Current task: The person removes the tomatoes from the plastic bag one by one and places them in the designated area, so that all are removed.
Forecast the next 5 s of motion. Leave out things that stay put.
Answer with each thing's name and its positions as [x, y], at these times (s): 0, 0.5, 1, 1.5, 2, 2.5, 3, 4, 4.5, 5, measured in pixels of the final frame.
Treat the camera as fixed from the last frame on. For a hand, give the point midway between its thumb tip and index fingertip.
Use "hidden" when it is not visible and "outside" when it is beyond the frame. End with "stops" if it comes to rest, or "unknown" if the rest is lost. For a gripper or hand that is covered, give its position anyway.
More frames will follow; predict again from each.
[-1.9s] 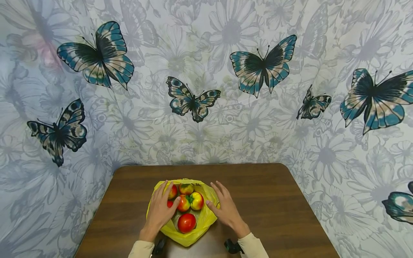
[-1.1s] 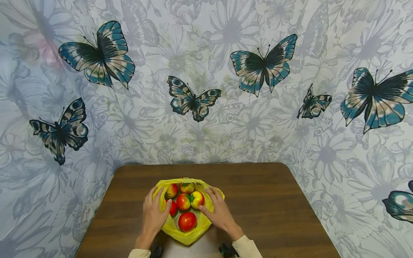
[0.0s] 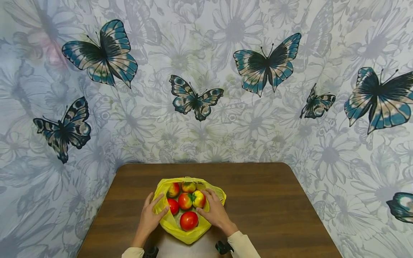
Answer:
small yellow-red tomato: [198, 199] [198, 199] [198, 199] [197, 201] [197, 203] [198, 203] [199, 200] [202, 196] [207, 192] [214, 188]
right hand: [198, 202] [197, 201] [195, 200] [194, 203] [196, 205] [196, 205] [197, 202] [200, 198] [206, 193] [213, 189]

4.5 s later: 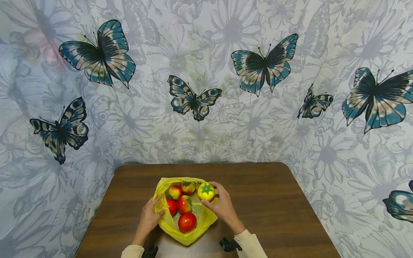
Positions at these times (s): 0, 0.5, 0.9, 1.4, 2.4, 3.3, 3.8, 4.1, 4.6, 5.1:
small yellow-red tomato: [206, 192] [212, 188] [217, 184] [223, 182] [233, 184] stops
right hand: [205, 193] [212, 189] [216, 186] [223, 184] [233, 184] [234, 181] [235, 181] [235, 182] [236, 176] [233, 173]

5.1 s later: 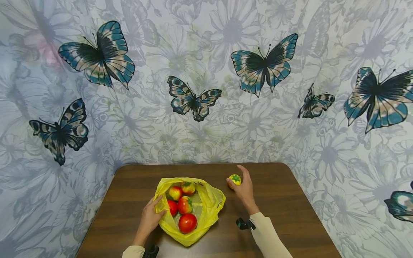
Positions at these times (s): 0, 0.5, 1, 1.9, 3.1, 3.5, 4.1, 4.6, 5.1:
right hand: [233, 174] [225, 178] [217, 187] [200, 206] [188, 217] [187, 219] stops

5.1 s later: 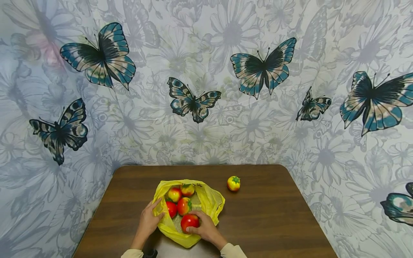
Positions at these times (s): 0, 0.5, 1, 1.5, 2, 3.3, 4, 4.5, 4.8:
large red-yellow tomato: [190, 224] [188, 227] [187, 230] [190, 224] [195, 214] [204, 203] [212, 197] [221, 193] [226, 190]
right hand: [187, 223] [187, 223] [186, 229] [189, 223] [193, 214] [202, 201] [212, 196] [220, 193] [225, 191]

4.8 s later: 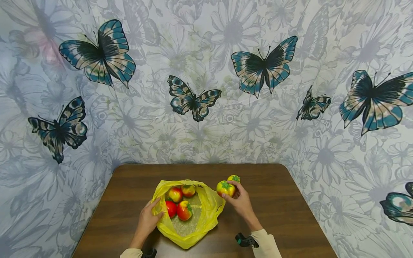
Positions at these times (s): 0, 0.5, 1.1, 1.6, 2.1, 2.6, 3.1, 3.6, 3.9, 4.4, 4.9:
large red-yellow tomato: [226, 189] [232, 188] [239, 186] [244, 186] [248, 187] [250, 188] [250, 187] [248, 186] stops
right hand: [225, 190] [232, 188] [237, 186] [244, 186] [247, 187] [251, 188] [251, 187] stops

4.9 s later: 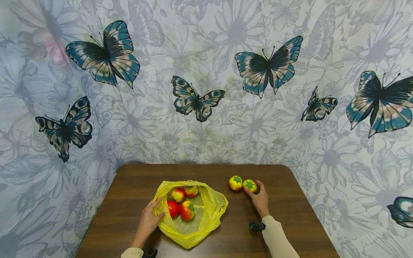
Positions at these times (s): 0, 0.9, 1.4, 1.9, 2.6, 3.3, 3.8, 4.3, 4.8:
right hand: [253, 186] [250, 178] [247, 181] [235, 188] [215, 199] [201, 207] [196, 210] [193, 208] [191, 208]

